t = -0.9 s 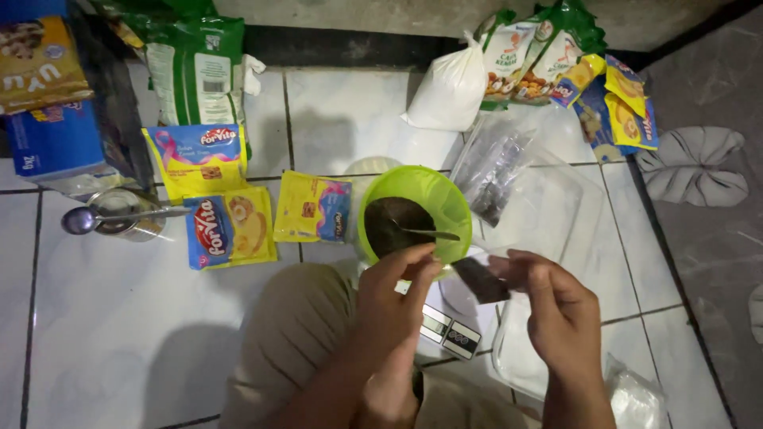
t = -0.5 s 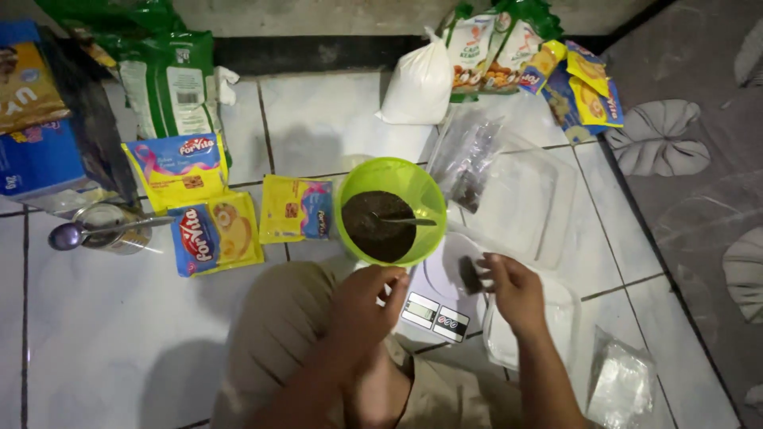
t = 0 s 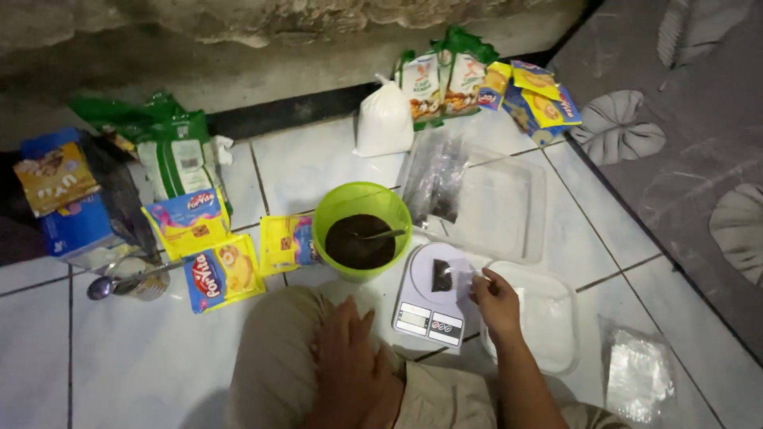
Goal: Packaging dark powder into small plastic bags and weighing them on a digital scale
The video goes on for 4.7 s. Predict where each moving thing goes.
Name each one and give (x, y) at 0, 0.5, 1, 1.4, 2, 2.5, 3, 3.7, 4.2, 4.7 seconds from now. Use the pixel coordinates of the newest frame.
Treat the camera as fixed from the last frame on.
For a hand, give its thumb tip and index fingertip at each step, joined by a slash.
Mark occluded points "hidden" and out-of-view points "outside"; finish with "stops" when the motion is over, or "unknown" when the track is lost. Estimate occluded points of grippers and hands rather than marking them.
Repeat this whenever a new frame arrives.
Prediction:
small clear plastic bag of dark powder: (445, 275) (448, 276) (448, 275) (447, 278) (451, 290) (412, 254) (404, 252) (398, 250) stops
left hand: (384, 354)/(372, 312) (389, 362)/(383, 323) (386, 362)/(384, 323) (387, 363)/(383, 323) (434, 295)/(429, 267) (408, 269)/(410, 265) (405, 264)/(410, 257) (408, 262)/(418, 265) stops
right hand: (477, 278)/(482, 269) (481, 283)/(487, 274) (473, 286)/(482, 279) (474, 290)/(483, 276) (473, 262)/(479, 243) (398, 227)/(394, 213) (386, 219)/(382, 212) (380, 225)/(376, 224) (379, 221)/(374, 222) (385, 217)/(378, 223)

